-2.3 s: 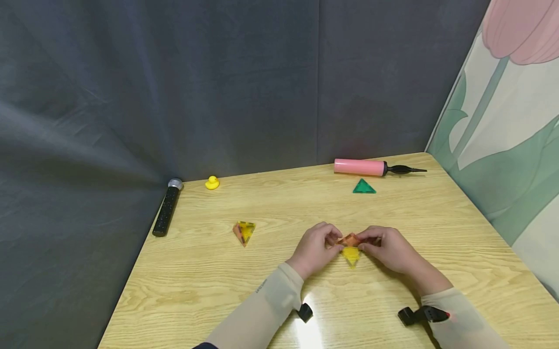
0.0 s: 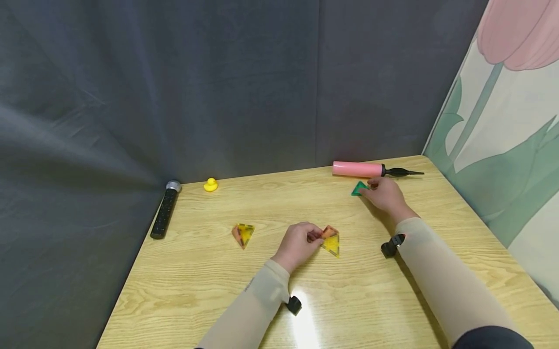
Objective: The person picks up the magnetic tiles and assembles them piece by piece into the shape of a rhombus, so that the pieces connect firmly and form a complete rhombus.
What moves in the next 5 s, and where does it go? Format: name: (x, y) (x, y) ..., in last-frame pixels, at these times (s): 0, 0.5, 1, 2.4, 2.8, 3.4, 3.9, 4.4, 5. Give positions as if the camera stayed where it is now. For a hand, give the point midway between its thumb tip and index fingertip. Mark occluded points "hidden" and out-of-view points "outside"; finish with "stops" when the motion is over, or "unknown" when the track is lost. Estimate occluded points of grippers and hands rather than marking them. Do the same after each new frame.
green triangular magnetic tile: (360, 190) (360, 188) (361, 190) (360, 217) (357, 228) (352, 237) (349, 240) stops
right hand: (370, 186) (365, 191) (367, 193) (367, 212) (364, 223) (357, 235) (354, 239) stops

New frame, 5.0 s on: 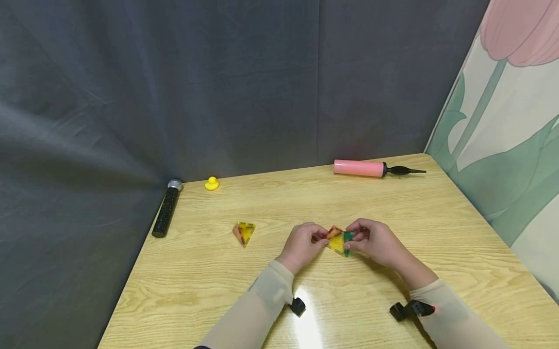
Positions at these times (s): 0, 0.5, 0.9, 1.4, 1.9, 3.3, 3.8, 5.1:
joined orange and yellow magnetic tile pair: (336, 240) (336, 241) (336, 242) (336, 242) (337, 243) (339, 236) (344, 232) (357, 224)
green triangular magnetic tile: (348, 241) (347, 242) (344, 242) (344, 242) (344, 242) (349, 237) (355, 234) (368, 225)
left hand: (335, 239) (336, 239) (337, 240) (337, 240) (338, 239) (317, 228) (269, 212) (247, 231)
right hand: (352, 239) (351, 238) (350, 239) (347, 238) (348, 238) (352, 236) (356, 230) (371, 222)

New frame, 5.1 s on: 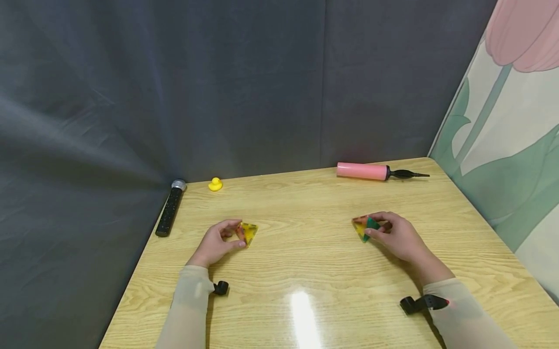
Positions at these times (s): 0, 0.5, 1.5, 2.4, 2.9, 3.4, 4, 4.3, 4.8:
joined orange and yellow magnetic tile pair: (360, 227) (359, 227) (348, 235) (335, 243) (329, 245) (326, 248) (323, 248) stops
green triangular magnetic tile: (370, 228) (369, 228) (357, 239) (344, 247) (338, 249) (334, 251) (330, 254) stops
yellow and orange magnetic tile pyramid: (247, 233) (249, 233) (276, 241) (291, 244) (297, 247) (306, 251) (311, 252) stops
left hand: (250, 232) (252, 233) (279, 240) (294, 244) (301, 248) (310, 251) (314, 252) stops
right hand: (374, 224) (376, 226) (365, 235) (351, 243) (347, 245) (343, 248) stops

